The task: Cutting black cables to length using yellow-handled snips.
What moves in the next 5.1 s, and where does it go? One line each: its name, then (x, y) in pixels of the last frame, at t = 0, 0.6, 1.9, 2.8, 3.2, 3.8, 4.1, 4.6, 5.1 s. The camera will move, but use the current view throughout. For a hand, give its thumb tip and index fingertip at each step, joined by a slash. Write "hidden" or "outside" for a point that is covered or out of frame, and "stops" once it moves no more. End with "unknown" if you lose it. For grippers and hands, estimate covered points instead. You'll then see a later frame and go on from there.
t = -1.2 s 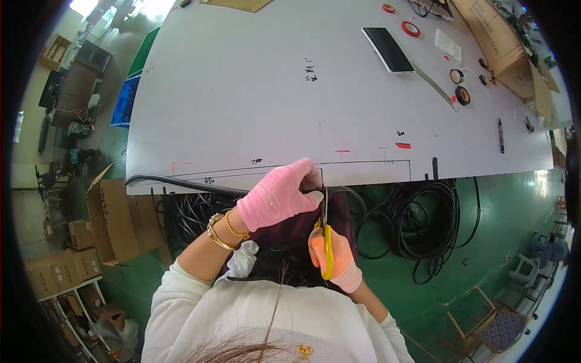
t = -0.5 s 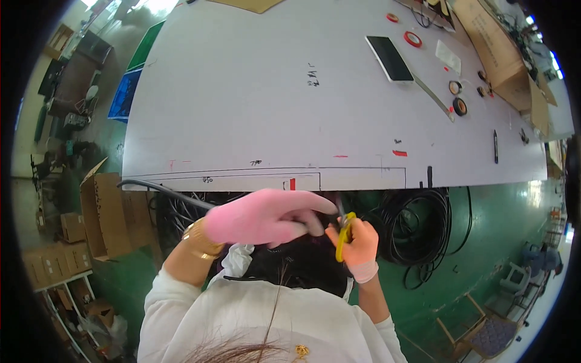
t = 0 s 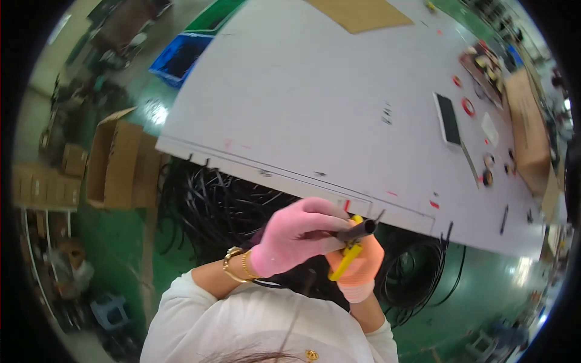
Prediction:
yellow-handled snips: (352, 247) (374, 214) (358, 195) (367, 195) (358, 197) (387, 223) (401, 206) (388, 202) (380, 198)
long black cable: (354, 232) (248, 147) (251, 153) (258, 158) (252, 162) (277, 182) (298, 180) (299, 174) (294, 187)
left hand: (335, 241)/(342, 224) (170, 139)/(176, 131) (211, 127)/(204, 137) (209, 131)/(198, 141) (208, 134)/(195, 144) (193, 131)/(181, 140) (188, 131)/(177, 140) stops
right hand: (322, 239)/(335, 226) (363, 215)/(370, 208) (347, 195)/(357, 190) (361, 200)/(366, 193) (350, 203)/(360, 195) (376, 239)/(385, 226) (394, 219)/(404, 223) (376, 220)/(377, 218) (378, 213)/(395, 211)

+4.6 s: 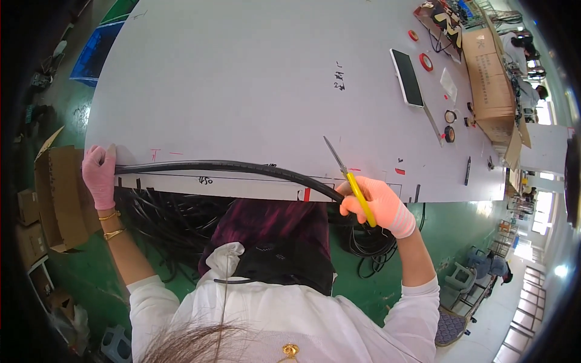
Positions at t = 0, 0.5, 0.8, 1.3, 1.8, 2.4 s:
yellow-handled snips: (351, 180) (340, 173) (338, 173) (334, 168) (328, 166) (334, 240)
long black cable: (243, 167) (241, 182) (242, 183) (249, 177) (252, 178) (262, 178)
left hand: (109, 147)/(100, 163) (109, 146)/(100, 163) (108, 147)/(98, 164) (126, 146)/(119, 148) (323, 193)/(321, 180) (319, 187)/(321, 179)
right hand: (343, 203)/(341, 197) (340, 190)/(359, 184) (339, 188)/(356, 181) (336, 182)/(353, 174) (336, 177)/(348, 173) (321, 251)/(324, 244)

